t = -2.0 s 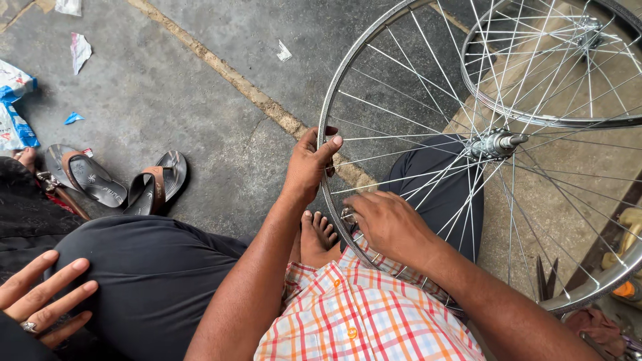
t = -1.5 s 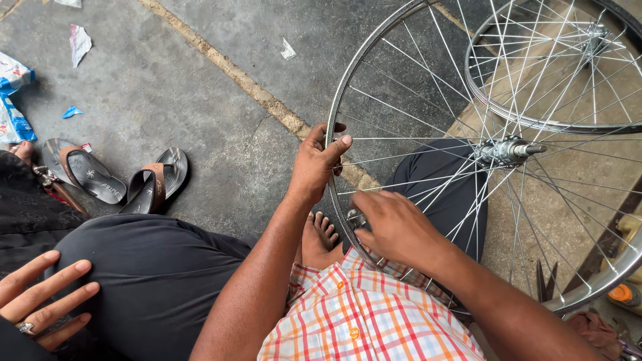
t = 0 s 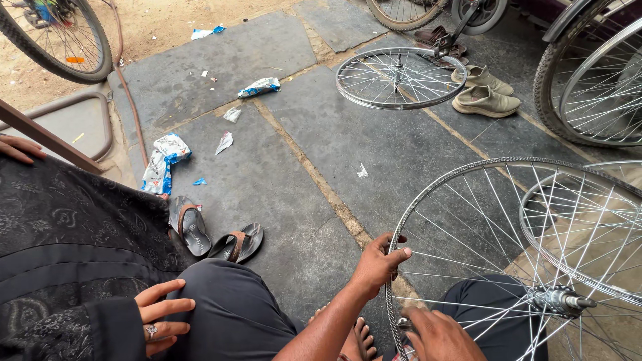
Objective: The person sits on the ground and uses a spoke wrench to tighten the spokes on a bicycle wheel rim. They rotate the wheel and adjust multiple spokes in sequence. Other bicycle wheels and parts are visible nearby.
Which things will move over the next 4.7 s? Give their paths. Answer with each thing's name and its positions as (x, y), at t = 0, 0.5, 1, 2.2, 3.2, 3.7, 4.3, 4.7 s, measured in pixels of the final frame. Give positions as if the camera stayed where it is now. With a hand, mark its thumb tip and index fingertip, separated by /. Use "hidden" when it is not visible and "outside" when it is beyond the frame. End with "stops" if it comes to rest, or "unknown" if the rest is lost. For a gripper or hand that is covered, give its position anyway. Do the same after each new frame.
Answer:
round metal spoke wrench: (403, 323) (408, 320) (406, 295) (402, 300) (406, 299) (401, 299) (403, 303) (404, 305)
right hand: (409, 336)/(406, 312) (410, 332)/(412, 313) (410, 297)/(411, 289) (404, 312)/(406, 286) (402, 309)/(411, 290) (407, 305)/(411, 290) (410, 306)/(411, 289) (404, 321)/(412, 304)

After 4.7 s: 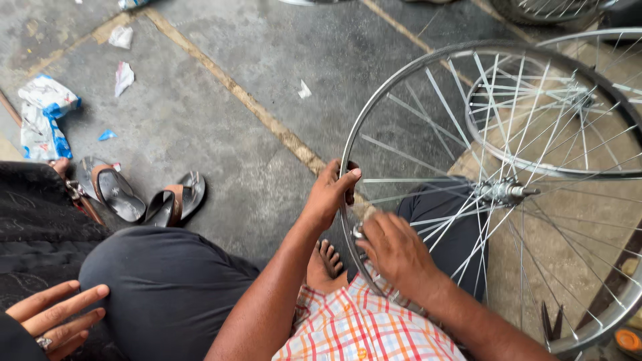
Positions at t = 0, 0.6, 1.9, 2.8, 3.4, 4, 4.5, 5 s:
round metal spoke wrench: (358, 232) (374, 218) (365, 229) stops
left hand: (359, 173)/(355, 173) (361, 173)/(351, 172) (366, 177)/(356, 173) (322, 253)/(301, 244) (324, 256)/(301, 243) (324, 255)/(303, 244) (323, 256)/(302, 240) (377, 178)/(363, 173)
right hand: (360, 247)/(366, 229) (375, 236)/(375, 217) (366, 240)/(366, 211) (361, 231)/(355, 211) (359, 232)/(355, 212) (359, 232)/(355, 212) (358, 233)/(354, 213) (361, 233)/(360, 211)

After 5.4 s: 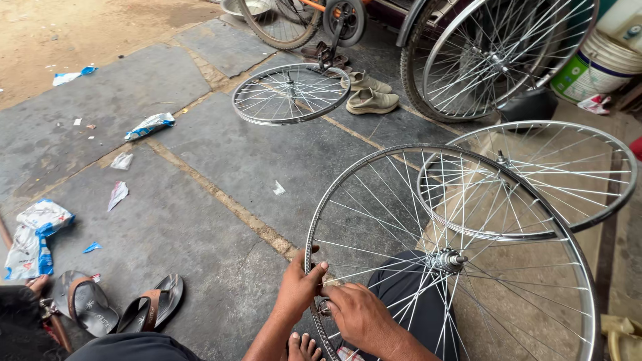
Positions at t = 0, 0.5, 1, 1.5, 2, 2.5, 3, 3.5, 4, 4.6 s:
silver spoked bicycle wheel: (444, 261) (445, 260) (444, 259) (432, 256) (436, 263) (438, 262) (441, 260) (435, 262) (437, 263) (433, 256)
left hand: (327, 264)/(319, 251) (327, 266)/(319, 249) (327, 267)/(319, 251) (315, 268)/(310, 255) (293, 260)/(306, 266) (294, 270)/(304, 278) (298, 275)/(306, 283) (304, 273)/(312, 282) (298, 251)/(312, 259) (317, 256)/(313, 250)
right hand: (331, 305)/(325, 294) (330, 304)/(327, 301) (327, 308)/(326, 300) (321, 315)/(321, 304) (317, 311)/(319, 310) (322, 307)/(321, 306) (329, 310)/(322, 302) (328, 313)/(319, 306) (325, 309)/(322, 305) (317, 299)/(325, 300)

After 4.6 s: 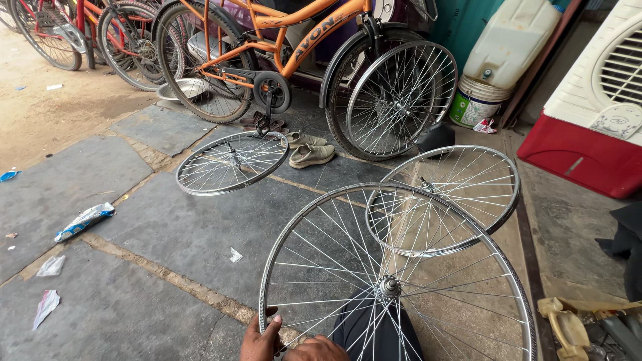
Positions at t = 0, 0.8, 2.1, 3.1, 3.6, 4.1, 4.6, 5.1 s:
left hand: (280, 317)/(276, 312) (277, 319)/(274, 313) (282, 313)/(277, 307) (277, 306)/(272, 291) (279, 307)/(270, 290) (278, 314)/(272, 296) stops
right hand: outside (282, 360)/(290, 360) outside/(290, 358) outside/(288, 358) outside/(287, 354) outside outside/(292, 357) outside/(295, 355)

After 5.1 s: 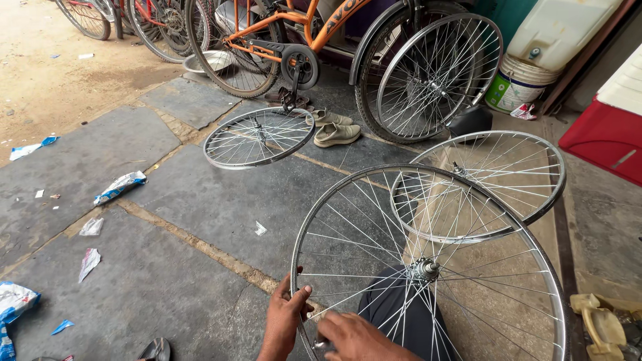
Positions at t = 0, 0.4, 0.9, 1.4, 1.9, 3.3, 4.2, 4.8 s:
right hand: (327, 359)/(320, 330) (316, 343)/(325, 333) (314, 341)/(323, 335) (316, 341)/(325, 334) (327, 354)/(317, 325) (320, 336)/(317, 322) (324, 349)/(315, 327) (324, 357)/(317, 333)

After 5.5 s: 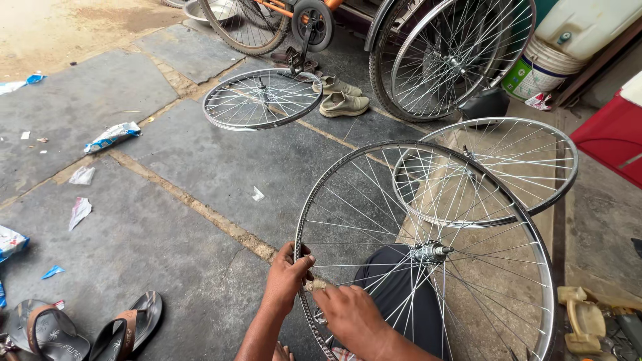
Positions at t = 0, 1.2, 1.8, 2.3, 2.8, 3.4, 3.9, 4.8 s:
round metal spoke wrench: (320, 315) (320, 317) (318, 306) (319, 312) (317, 311) (327, 301) (320, 313) (318, 316)
right hand: (325, 319)/(319, 295) (328, 315)/(321, 301) (323, 327)/(318, 299) (327, 307)/(320, 297) (319, 325)/(320, 306) (332, 317)/(331, 302) (321, 319)/(321, 305) (323, 329)/(320, 305)

